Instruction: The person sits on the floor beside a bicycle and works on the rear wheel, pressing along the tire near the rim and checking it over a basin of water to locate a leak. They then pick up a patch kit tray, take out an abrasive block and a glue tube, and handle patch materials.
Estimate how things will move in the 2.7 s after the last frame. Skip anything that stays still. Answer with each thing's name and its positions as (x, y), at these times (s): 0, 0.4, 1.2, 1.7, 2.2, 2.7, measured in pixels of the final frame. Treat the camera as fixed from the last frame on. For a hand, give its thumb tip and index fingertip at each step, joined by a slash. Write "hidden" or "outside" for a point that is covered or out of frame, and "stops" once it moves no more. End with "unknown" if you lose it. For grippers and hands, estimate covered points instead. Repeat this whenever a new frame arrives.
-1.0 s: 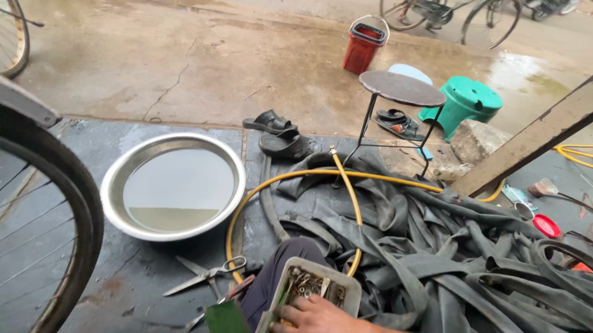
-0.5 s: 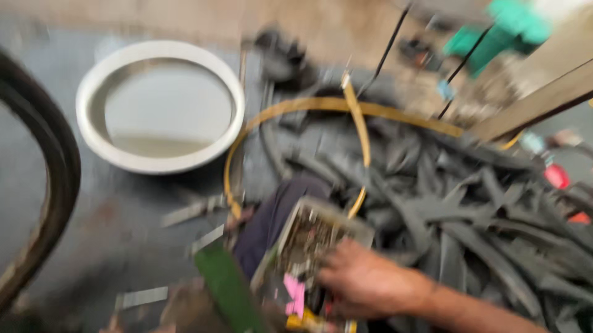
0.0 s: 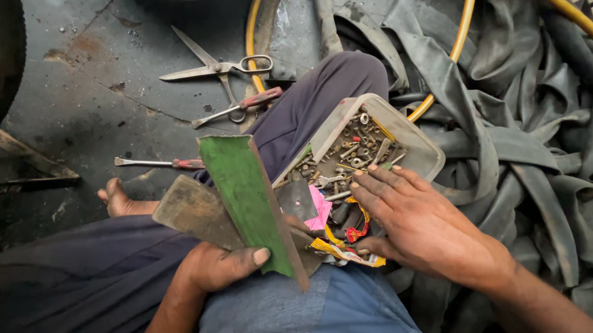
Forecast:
green sandpaper and flat abrasive block: (239, 209) (238, 207) (248, 201) (250, 200) (249, 200) (241, 201)
right hand: (360, 247)/(353, 183) (366, 191)/(365, 160) (360, 143)/(371, 137) (363, 151)/(364, 145) (392, 161)/(386, 141) (385, 161)/(379, 133)

